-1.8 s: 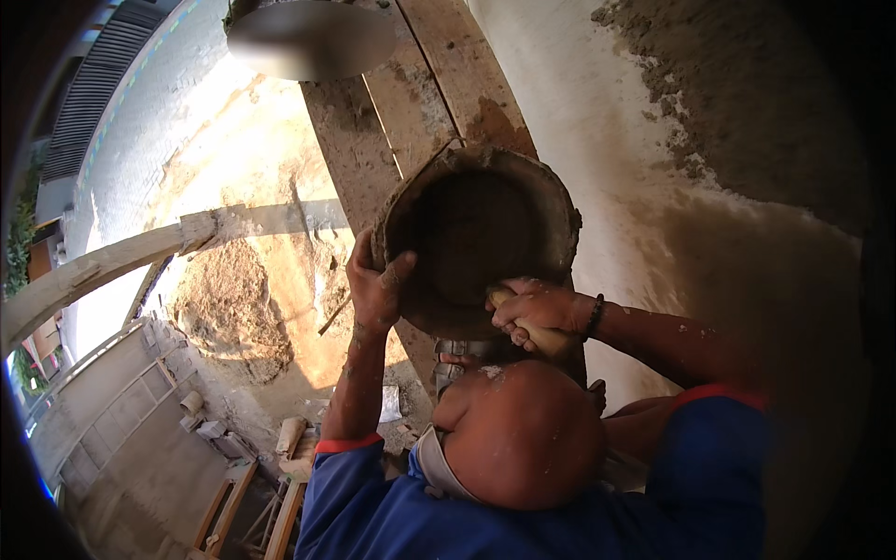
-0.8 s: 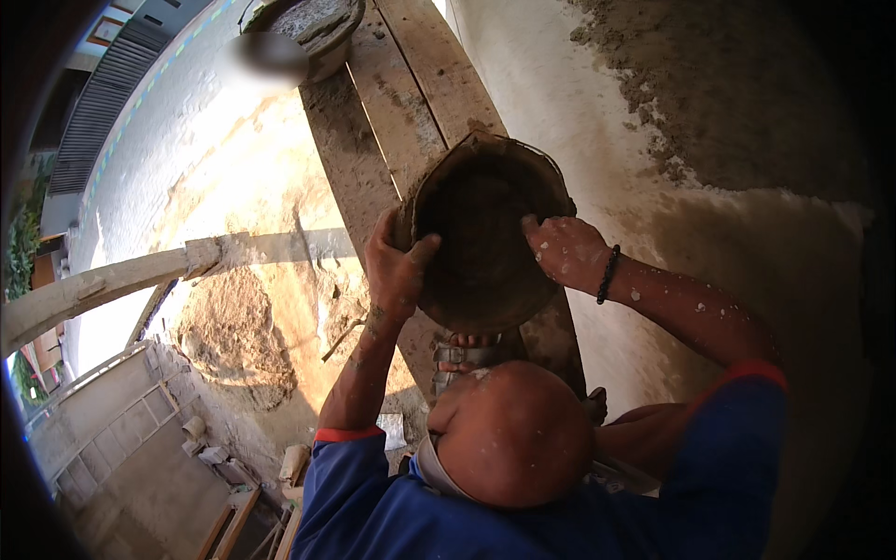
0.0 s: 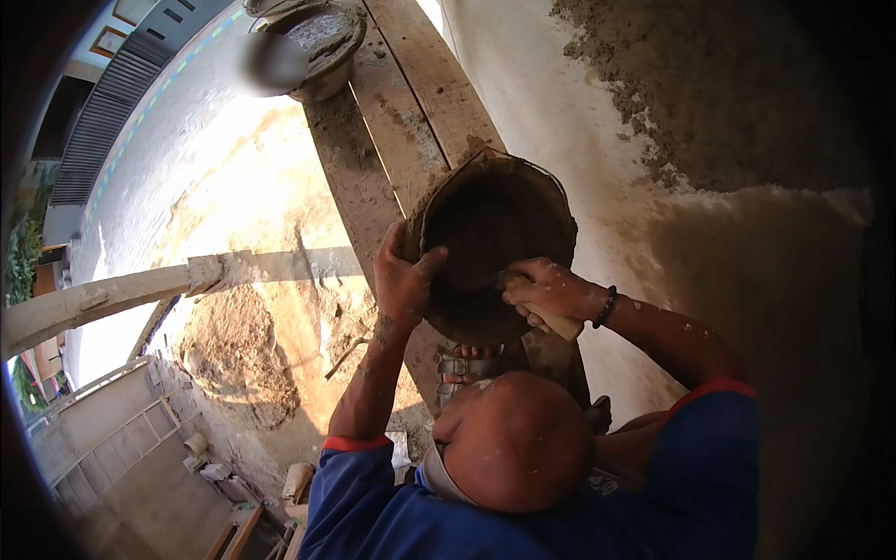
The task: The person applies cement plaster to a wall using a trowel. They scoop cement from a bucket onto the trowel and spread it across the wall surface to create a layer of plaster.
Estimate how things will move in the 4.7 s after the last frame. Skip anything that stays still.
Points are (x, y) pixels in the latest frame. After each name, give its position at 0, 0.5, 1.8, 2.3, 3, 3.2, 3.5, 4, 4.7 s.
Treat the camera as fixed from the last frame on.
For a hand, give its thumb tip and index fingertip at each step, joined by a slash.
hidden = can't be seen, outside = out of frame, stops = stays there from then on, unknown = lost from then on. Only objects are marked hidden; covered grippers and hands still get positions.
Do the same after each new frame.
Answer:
wooden-handled trowel: (504, 280) (514, 240) (522, 188) (545, 229) (520, 294) (507, 295) (522, 263) (517, 253) (523, 233)
left hand: (443, 249)/(427, 225) (444, 239)/(428, 210) (466, 238)/(447, 215) (476, 252)/(453, 223) (445, 251)/(428, 224) (441, 244)/(426, 215) (441, 234)/(426, 206) (445, 232)/(428, 204) (446, 221)/(433, 198)
right hand: (505, 299)/(504, 297) (537, 270)/(523, 249) (573, 243)/(574, 237) (574, 267)/(580, 264) (526, 319)/(522, 311) (511, 318)/(506, 311) (524, 287)/(527, 282) (545, 289)/(538, 270) (551, 249)/(548, 241)

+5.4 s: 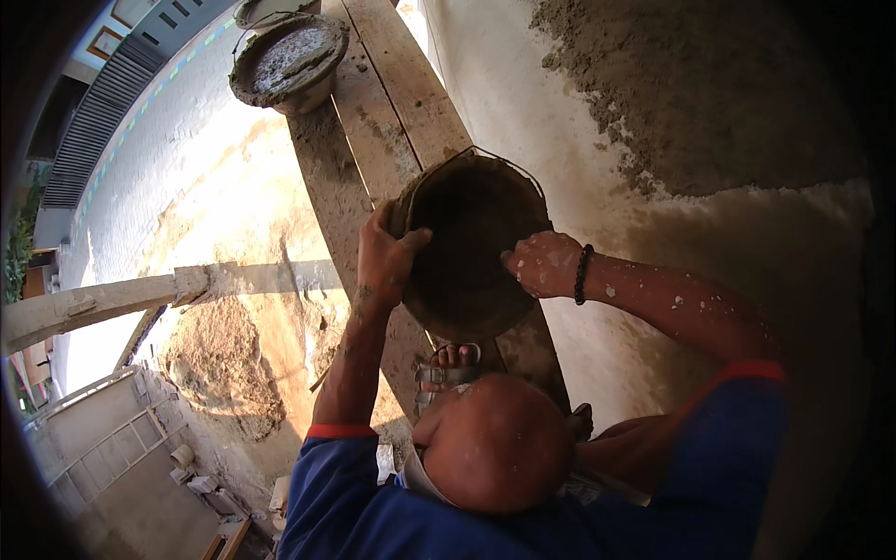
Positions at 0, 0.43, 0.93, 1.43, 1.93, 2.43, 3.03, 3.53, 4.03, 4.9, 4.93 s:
wooden-handled trowel: (501, 256) (482, 256) (494, 206) (506, 271) (461, 277) (517, 275) (515, 258) (508, 261) (516, 257) (531, 265) (528, 253)
left hand: (428, 233)/(413, 208) (416, 237)/(401, 215) (451, 240)/(430, 214) (434, 255)/(415, 229) (408, 252)/(394, 228) (423, 238)/(407, 211) (435, 231)/(421, 207) (419, 217)/(410, 204) (443, 219)/(427, 207) (440, 227)/(424, 209) (436, 227)/(420, 210)
right hand: (525, 273)/(523, 264) (503, 282)/(498, 266) (528, 243)/(523, 218) (523, 300)/(526, 295) (473, 284)/(460, 286) (537, 300)/(529, 284) (544, 275)/(533, 263) (524, 281)/(525, 273) (541, 289)/(541, 283) (555, 306)/(551, 293) (555, 291)/(553, 278)

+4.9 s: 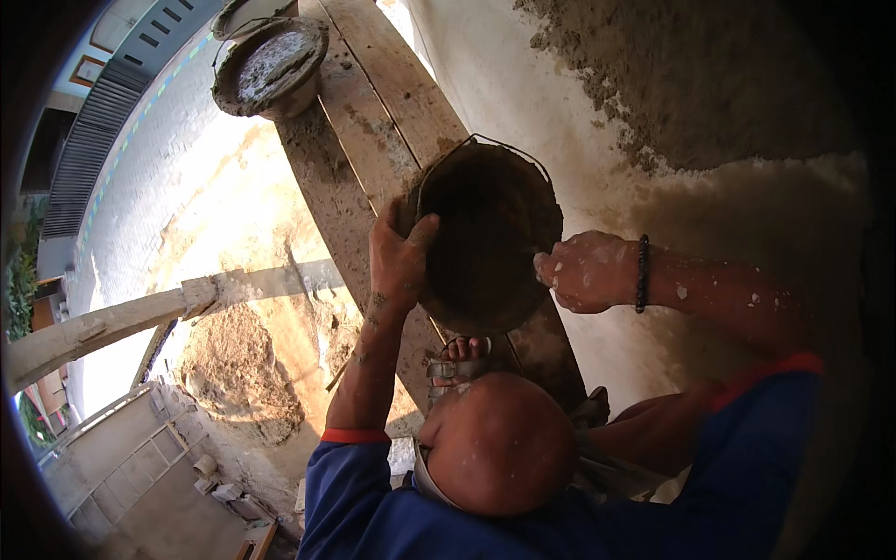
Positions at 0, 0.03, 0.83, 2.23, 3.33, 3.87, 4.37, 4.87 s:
cement-coated black bucket: (486, 239) (483, 237) (486, 238) (783, 270) hidden hidden hidden hidden
wooden-handled trowel: (535, 249) (530, 238) (526, 208) (692, 337) hidden hidden hidden hidden
left hand: (437, 217)/(421, 201) (433, 218)/(416, 201) (428, 225)/(407, 211) (763, 354)/(687, 136) unknown
right hand: (563, 290)/(558, 277) (561, 274)/(558, 261) (540, 250)/(541, 241) (714, 389)/(709, 371) unknown

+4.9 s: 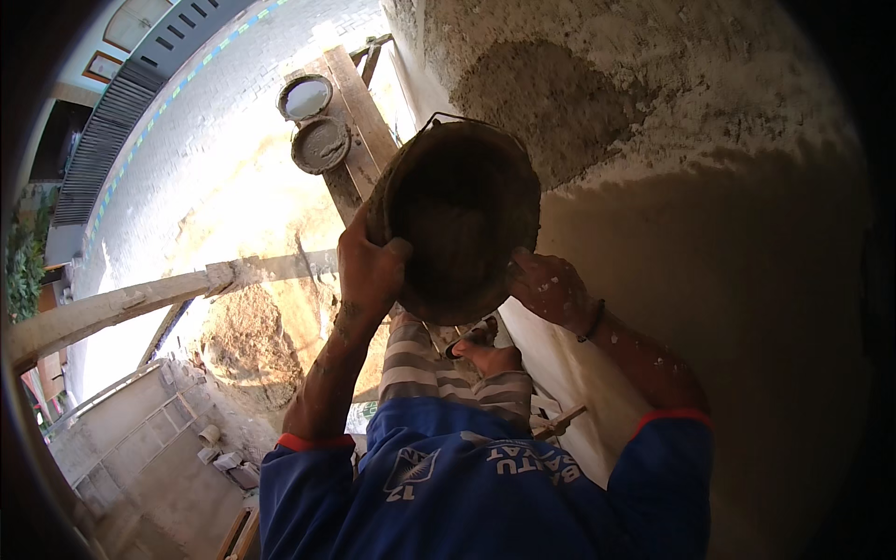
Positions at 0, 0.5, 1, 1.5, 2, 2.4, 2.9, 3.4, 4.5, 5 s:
cement-coated black bucket: (454, 221) (399, 199) (354, 221) (461, 219) (494, 219) (468, 211) (375, 201) (385, 235) (475, 234) (391, 195)
wooden-handled trowel: (476, 249) (451, 203) (648, 85) (528, 194) (497, 259) (493, 230) (446, 263) (668, 166) (482, 265) (446, 201)
left hand: (402, 242)/(394, 199) (348, 235)/(335, 203) (316, 258)/(300, 228) (406, 233)/(399, 192) (444, 235)/(432, 182) (406, 234)/(395, 185) (325, 251)/(306, 217) (340, 269)/(325, 228) (407, 260)/(400, 201) (334, 245)/(313, 204)
right hand: (517, 282)/(514, 273) (520, 245)/(518, 214) (662, 105)/(674, 86) (567, 222)/(559, 190) (513, 289)/(504, 264) (540, 276)/(537, 256) (568, 309)/(561, 248) (708, 234)/(715, 204) (513, 308)/(503, 286) (520, 259)/(521, 218)

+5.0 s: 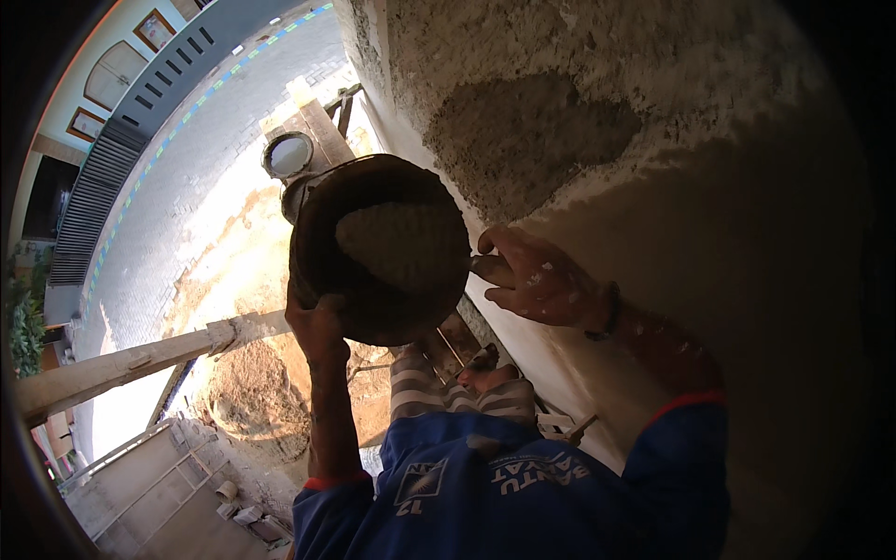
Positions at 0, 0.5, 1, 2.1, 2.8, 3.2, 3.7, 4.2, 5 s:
cement-coated black bucket: (379, 249) (317, 293) (396, 258) (495, 258) (463, 247) (420, 234) (346, 240) (362, 267) (456, 280)
wooden-handled trowel: (424, 251) (493, 89) (475, 239) (504, 280) (485, 253) (468, 230) (409, 251) (730, 72) (540, 242)
left hand: (337, 297)/(314, 263) (291, 334)/(267, 308) (355, 295)/(340, 255) (433, 285)/(425, 221) (406, 280)/(391, 221) (372, 271)/(351, 224) (317, 280)/(289, 249) (328, 310)/(303, 278) (402, 318)/(383, 263)
right hand: (490, 288)/(486, 255) (539, 108)/(542, 100) (538, 250)/(533, 221) (513, 308)/(502, 292) (522, 297)/(521, 268) (515, 258)/(508, 252) (522, 283)/(515, 245) (739, 129)/(747, 113) (590, 312)/(585, 275)

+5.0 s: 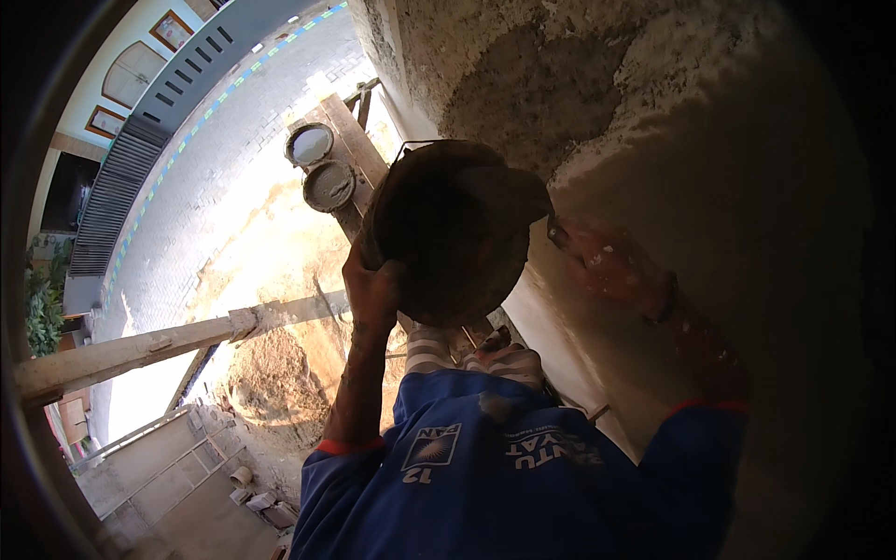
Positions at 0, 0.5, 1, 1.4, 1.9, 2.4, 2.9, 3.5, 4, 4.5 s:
cement-coated black bucket: (447, 234) (446, 216) (465, 214) (485, 208) (465, 195) (402, 193) (334, 228) (409, 208) (444, 182) (446, 187)
wooden-handled trowel: (521, 200) (492, 226) (534, 184) (519, 209) (495, 233) (443, 190) (523, 64) (479, 222) (463, 195) (479, 159)
left hand: (399, 265)/(384, 220) (383, 241)/(374, 188) (406, 234)/(404, 178) (432, 223)/(435, 160) (418, 222)/(404, 173) (360, 227)/(340, 198) (301, 273)/(280, 248) (364, 247)/(346, 213) (387, 225)/(367, 178) (392, 212)/(384, 156)
right hand: (570, 263)/(565, 229) (518, 258)/(510, 229) (555, 228)/(555, 204) (528, 242)/(521, 229) (508, 261)/(498, 253) (504, 227)/(501, 212) (554, 80)/(561, 69) (526, 243)/(525, 234) (474, 248)/(463, 226) (519, 214)/(494, 171)

